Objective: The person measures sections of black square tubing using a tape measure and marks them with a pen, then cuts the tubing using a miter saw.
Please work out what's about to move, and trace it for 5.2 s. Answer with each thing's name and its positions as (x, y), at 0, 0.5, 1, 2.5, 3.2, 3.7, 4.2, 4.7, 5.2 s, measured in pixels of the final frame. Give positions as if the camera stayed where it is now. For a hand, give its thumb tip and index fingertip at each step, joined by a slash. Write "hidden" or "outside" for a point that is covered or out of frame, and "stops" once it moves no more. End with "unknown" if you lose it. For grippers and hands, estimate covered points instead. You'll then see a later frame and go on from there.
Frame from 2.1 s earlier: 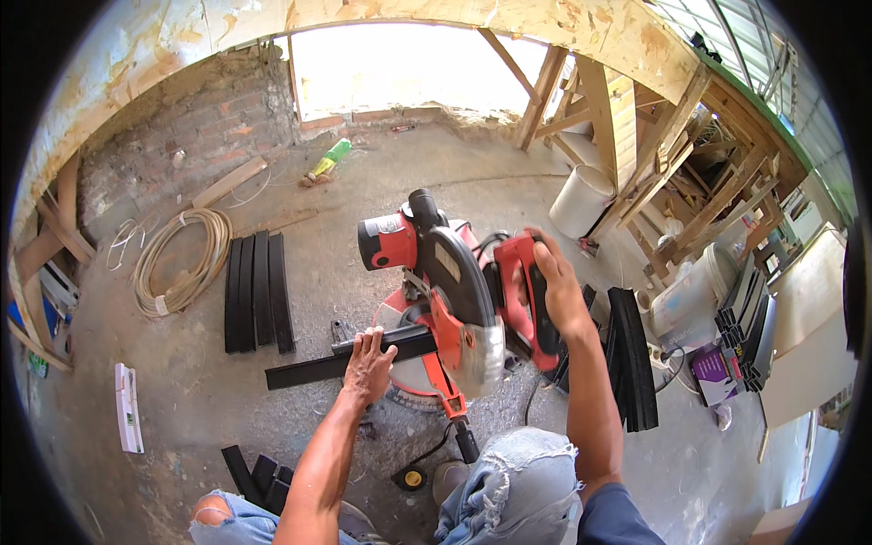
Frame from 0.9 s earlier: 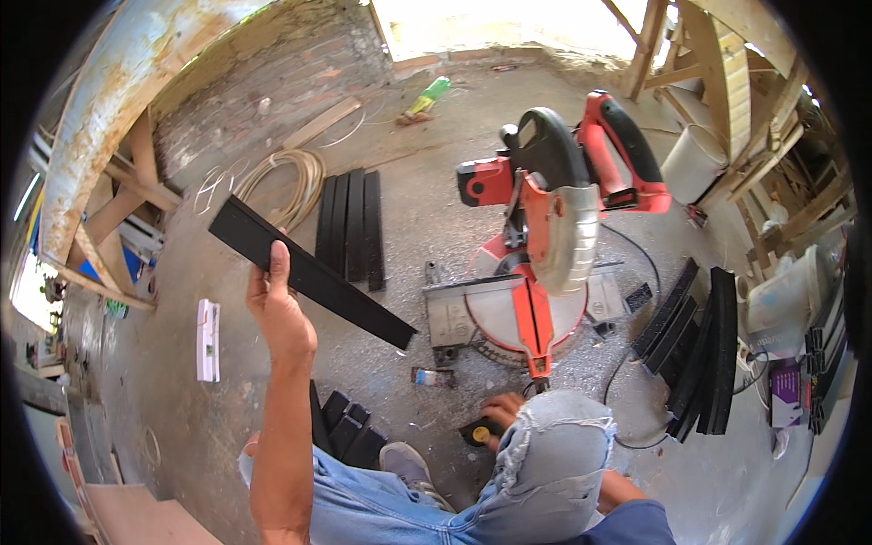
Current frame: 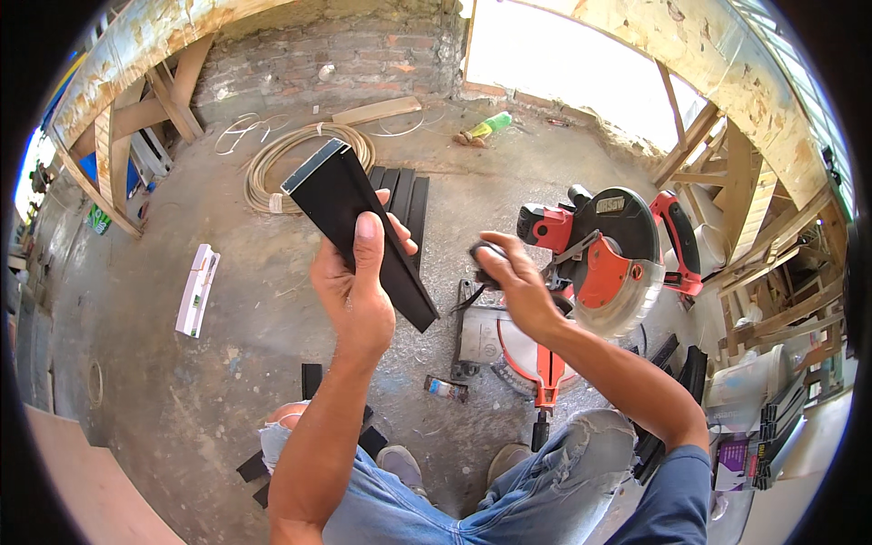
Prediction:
black rectangular tube: (368, 241) (417, 235) (305, 261) (297, 273) (282, 276) (275, 273) (273, 270) stops
black and yellow tape measure: (489, 263) (486, 271) (486, 273) (479, 302) (495, 293) (493, 288) stops
left hand: (368, 216)/(389, 197) (444, 240)/(445, 247) (301, 212)/(306, 198) (141, 269)/(206, 232) (133, 280)/(185, 244) (130, 289)/(181, 249) (128, 287)/(177, 251) stops
right hand: (479, 261)/(475, 249) (498, 264)/(481, 239) (476, 282)/(473, 250) (467, 307)/(458, 292) (486, 298)/(478, 281) (484, 294)/(475, 272) stops

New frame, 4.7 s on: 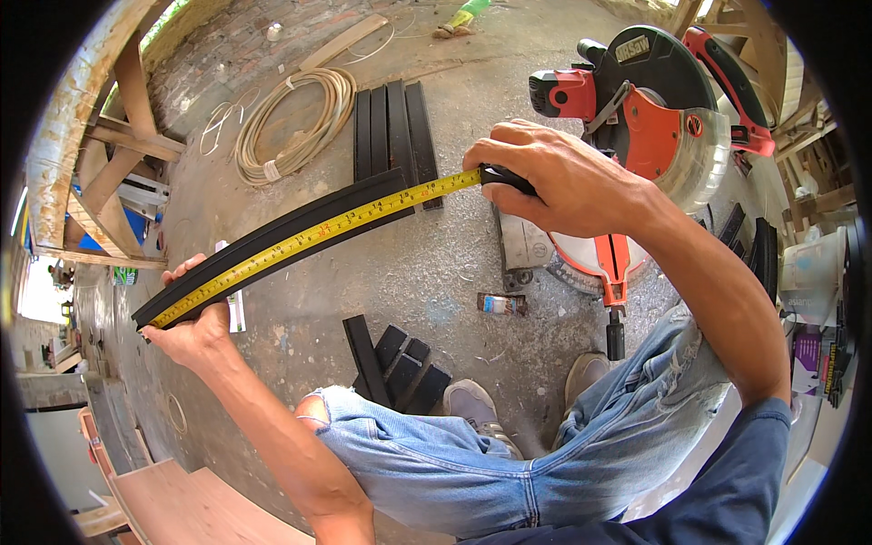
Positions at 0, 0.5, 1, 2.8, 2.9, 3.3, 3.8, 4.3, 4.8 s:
black rectangular tube: (267, 244) (267, 242) (267, 240) (396, 368) (401, 367) (396, 361) (395, 385) (373, 382) (364, 381)
black and yellow tape measure: (507, 181) (504, 181) (505, 179) (558, 336) (559, 339) (561, 363) (581, 359) (679, 377) hidden
left hand: (140, 324)/(166, 279) (143, 326)/(167, 279) (145, 338)/(166, 283) (352, 315)/(352, 319) (359, 313)/(356, 317) (383, 312)/(337, 305) (380, 341)/(328, 325) (372, 369)/(319, 352) (307, 341)/(254, 332)
right hand: (496, 192)/(481, 167) (496, 195)/(480, 167) (494, 192)/(477, 163) (552, 330)/(546, 316) (551, 336)/(545, 323) (557, 359)/(551, 349) (579, 359)/(569, 348) (677, 372)/(687, 362) (657, 392)/(673, 382)

